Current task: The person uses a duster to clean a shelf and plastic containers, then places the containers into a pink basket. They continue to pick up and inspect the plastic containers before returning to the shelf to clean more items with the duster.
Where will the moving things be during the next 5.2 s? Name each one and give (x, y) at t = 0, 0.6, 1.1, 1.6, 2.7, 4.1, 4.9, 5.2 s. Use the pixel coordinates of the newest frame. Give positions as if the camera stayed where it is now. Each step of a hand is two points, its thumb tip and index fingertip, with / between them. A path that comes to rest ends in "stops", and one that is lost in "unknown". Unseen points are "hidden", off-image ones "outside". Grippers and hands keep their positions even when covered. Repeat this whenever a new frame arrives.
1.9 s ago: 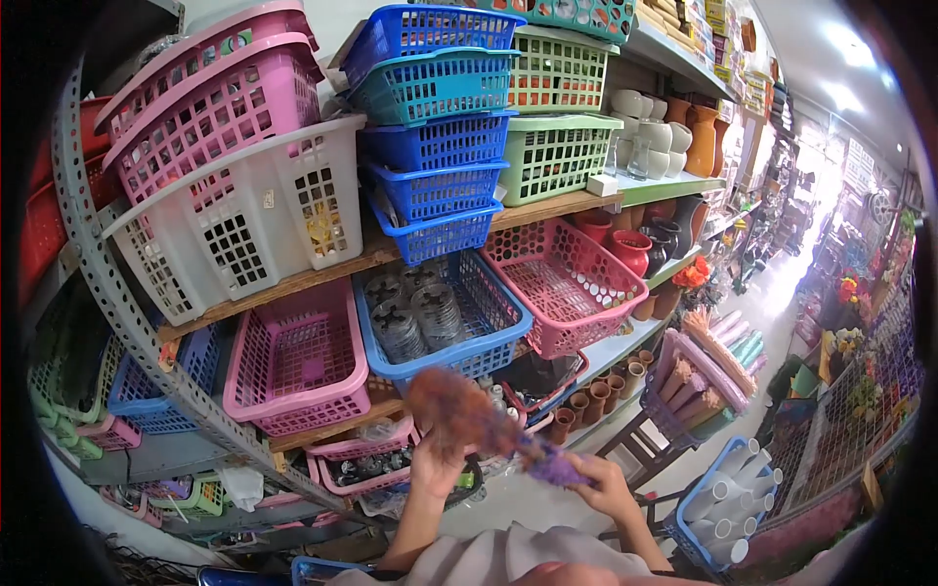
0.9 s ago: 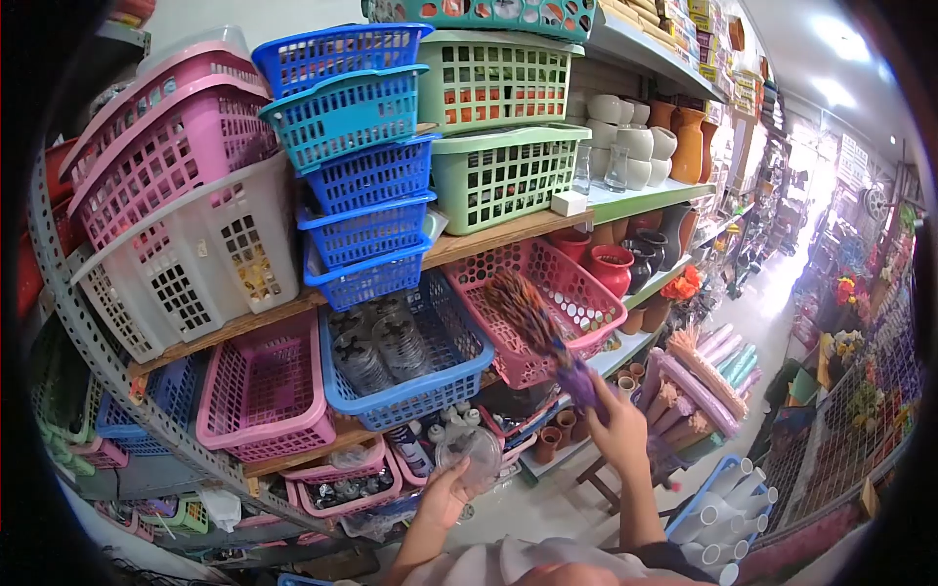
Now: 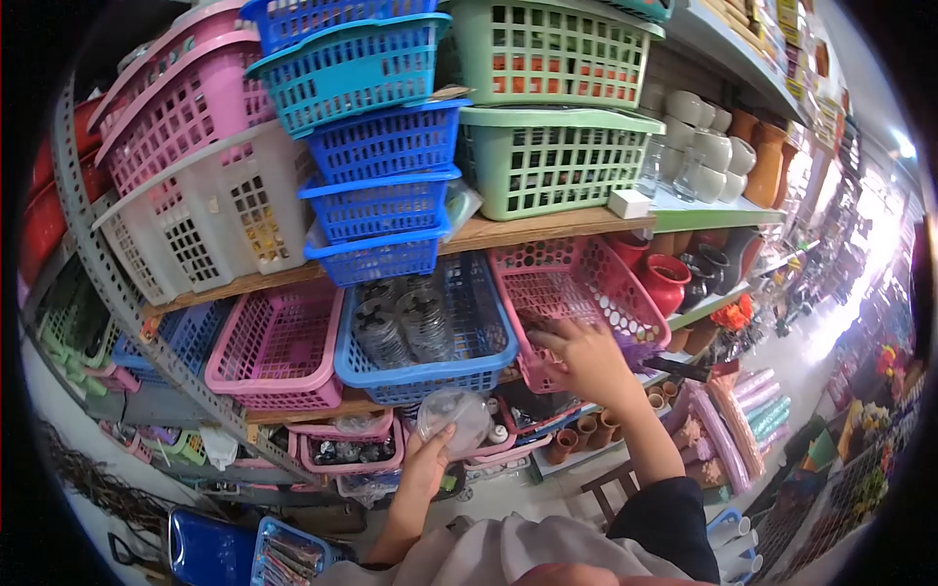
clear round plastic container: (453, 420) (383, 340) (375, 344) (356, 322) hidden hidden hidden hidden
clear round plastic container: hidden hidden hidden hidden hidden hidden outside (572, 535)
left hand: (450, 427)/(448, 408) (368, 357)/(361, 333) (370, 363)/(371, 371) (372, 370)/(373, 355) unknown
right hand: (540, 370)/(539, 338) (411, 344)/(408, 326) (405, 361)/(406, 349) (408, 350)/(410, 336) unknown

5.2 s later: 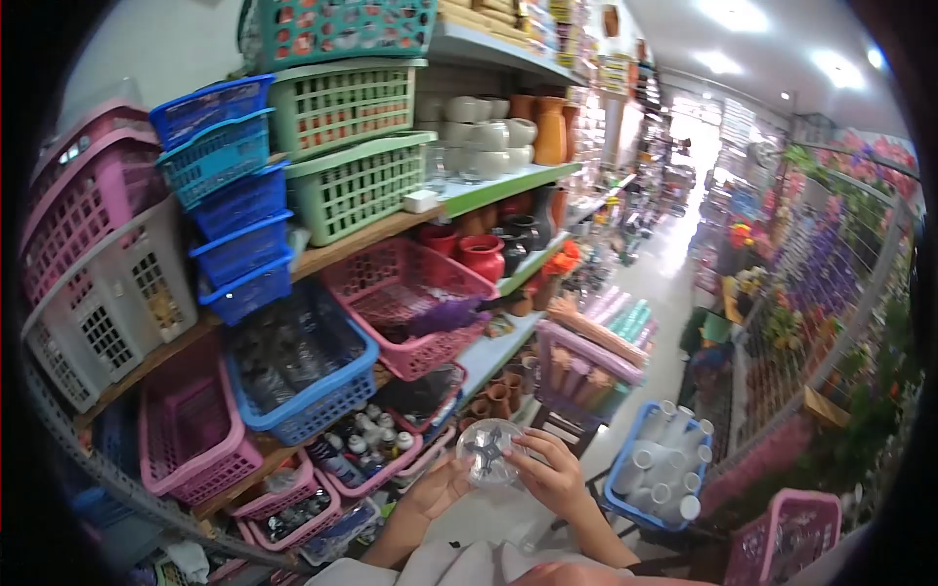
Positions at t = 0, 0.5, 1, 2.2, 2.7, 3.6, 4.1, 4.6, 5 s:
feather duster with purple handle: (437, 316) (437, 316) (437, 295) (453, 483) (397, 498) (395, 406) (418, 456) (397, 462) (392, 490)
clear round plastic container: (490, 451) (369, 413) (361, 423) (376, 505) (366, 484) (397, 487) (352, 468) (354, 477) (315, 490)
left hand: (466, 459)/(486, 446) (355, 422)/(364, 406) (347, 434)/(353, 418) (381, 524)/(363, 496) (363, 511)/(350, 484) (395, 505)/(387, 479) (350, 490)/(344, 475) (351, 499)/(343, 479) (318, 507)/(309, 488)
right hand: (520, 468)/(509, 452) (429, 330)/(424, 303) (471, 322)/(480, 293) (536, 516)/(514, 490) (487, 509)/(459, 488) (413, 476)/(414, 445) (474, 509)/(468, 480) (465, 508)/(452, 478) (456, 520)/(449, 494)

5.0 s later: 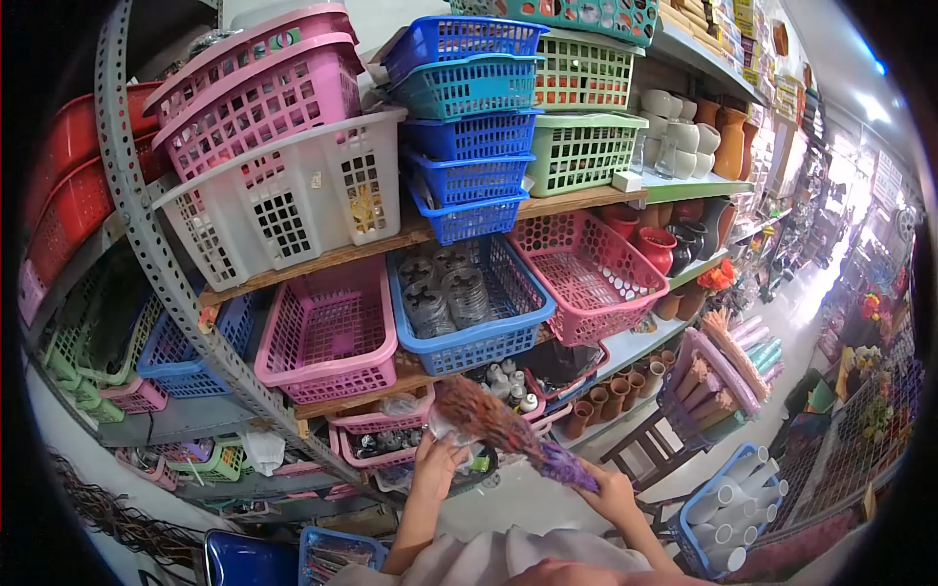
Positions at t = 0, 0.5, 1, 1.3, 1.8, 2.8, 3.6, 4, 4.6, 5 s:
feather duster with purple handle: (525, 442) (544, 396) (526, 426) (553, 369) (546, 377) (581, 347) (594, 292) (608, 296) stops
clear round plastic container: (451, 422) (470, 431) (489, 394) (499, 372) (491, 375) (518, 415) (538, 348) (491, 295) (438, 309) (434, 314)
left hand: (448, 439)/(444, 419) (471, 453)/(460, 430) (486, 416)/(474, 396) (504, 391)/(488, 375) (455, 383)/(473, 360) (505, 430)/(506, 408) (523, 365)/(519, 349) (485, 325)/(472, 301) (451, 344)/(431, 326) (457, 347)/(435, 340)
right hand: (571, 487)/(576, 461) (575, 457)/(587, 427) (592, 448)/(586, 418) (603, 415)/(601, 388) (604, 419)/(600, 392) (609, 398)/(625, 369) (609, 300)/(610, 286) (517, 307)/(504, 277) (466, 327)/(452, 312) (461, 331)/(449, 328)

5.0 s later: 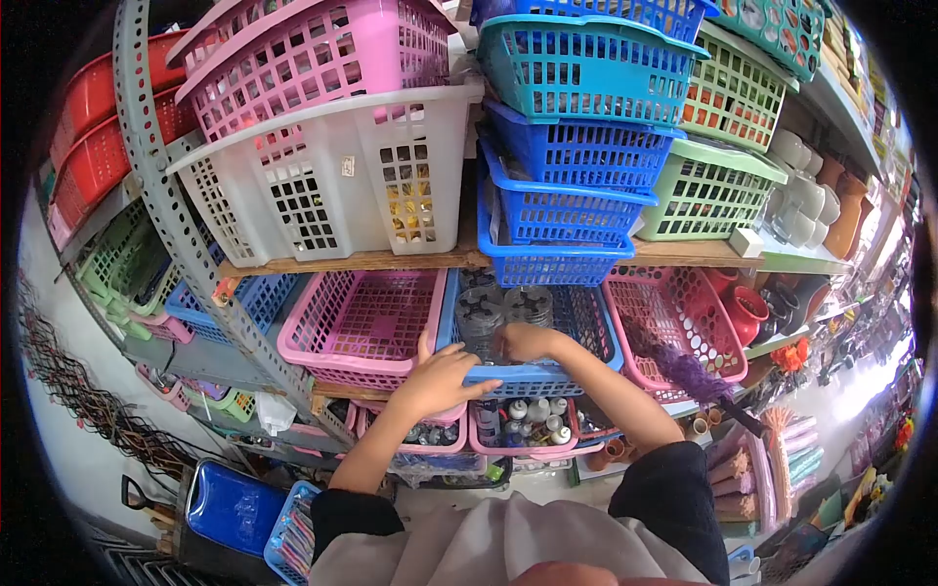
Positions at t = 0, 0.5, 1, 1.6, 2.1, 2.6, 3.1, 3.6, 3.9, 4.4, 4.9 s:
clear round plastic container: hidden hidden hidden hidden hidden hidden hidden hidden outside (531, 510) (538, 485)
left hand: (495, 388)/(476, 367) (549, 398)/(557, 370) outside unknown
right hand: (510, 359)/(498, 350) (571, 409)/(579, 385) outside unknown

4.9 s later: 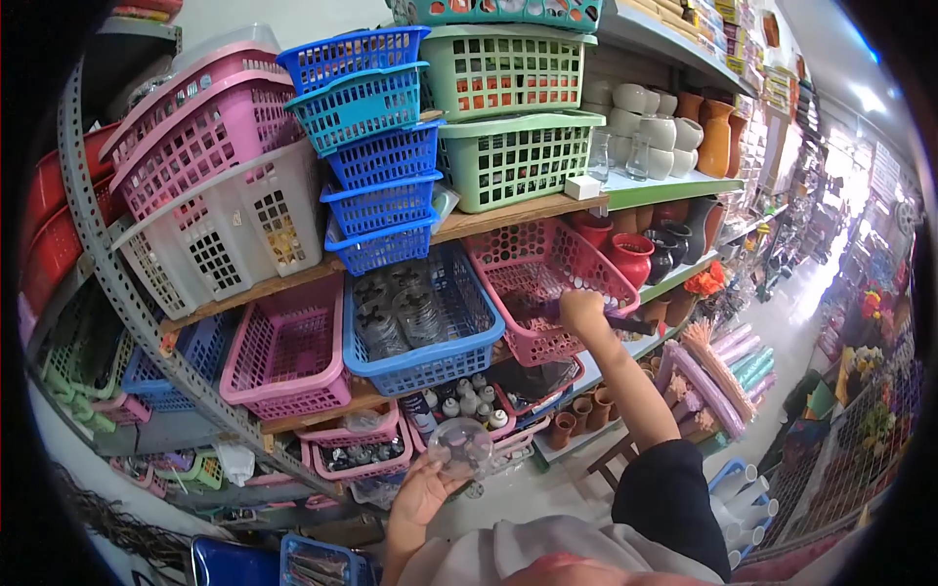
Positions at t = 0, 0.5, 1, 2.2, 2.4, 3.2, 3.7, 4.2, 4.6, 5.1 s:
feather duster with purple handle: (557, 309) (553, 365) (533, 416) (532, 453) (547, 427) (571, 372) (580, 383) (593, 404) (567, 439) (617, 402)
clear round plastic container: (460, 448) (477, 423) (523, 429) (507, 427) (497, 434) (551, 439) (522, 436) (508, 428) (504, 435) (524, 425)
left hand: (435, 465)/(444, 446) (466, 443)/(463, 423) (511, 443)/(502, 422) (490, 451)/(487, 432) (482, 446)/(482, 429) (545, 465)/(554, 446) (520, 456)/(516, 434) (505, 442)/(498, 421) (508, 440)/(501, 420) (528, 442)/(514, 415)
right hand: (564, 315)/(571, 306) (606, 420)/(602, 379) (592, 461)/(581, 424) (600, 476)/(587, 446) (601, 478)/(587, 447) (575, 424)/(572, 399) (606, 444)/(609, 405) (634, 464)/(623, 433) (626, 475)/(612, 446) (648, 456)/(645, 420)

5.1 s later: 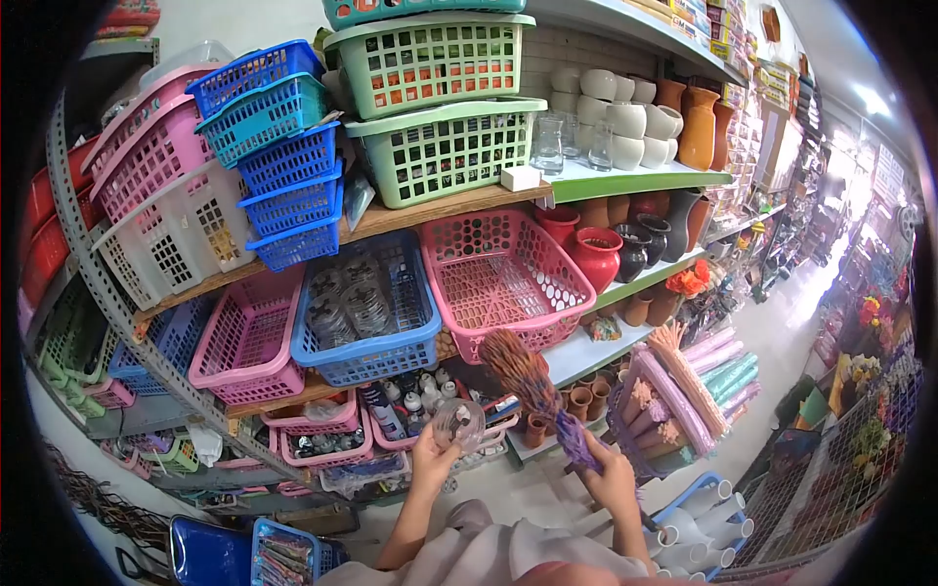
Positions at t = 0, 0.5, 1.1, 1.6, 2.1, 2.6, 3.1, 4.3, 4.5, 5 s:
feather duster with purple handle: (551, 410) (507, 460) (513, 432) (498, 432) (433, 452) (474, 410) (504, 278) (518, 305) stops
clear round plastic container: (457, 425) (461, 410) (447, 432) (422, 420) (377, 448) (370, 465) (385, 393) (358, 304) (360, 315) (362, 321)
left hand: (458, 443)/(446, 414) (464, 433)/(455, 406) (454, 449)/(444, 420) (400, 431)/(417, 420) (356, 437)/(373, 426) (360, 476)/(377, 463) (377, 405)/(386, 391) (348, 313)/(342, 286) (347, 323)/(351, 316) (353, 339)/(357, 348)
right hand: (586, 471)/(583, 432) (572, 491)/(555, 457) (566, 491)/(556, 456) (542, 493)/(535, 460) (488, 507)/(465, 477) (493, 479)/(500, 443) (520, 306)/(524, 289) (385, 303)/(383, 285) (388, 320)/(383, 309) (386, 327)/(380, 316)

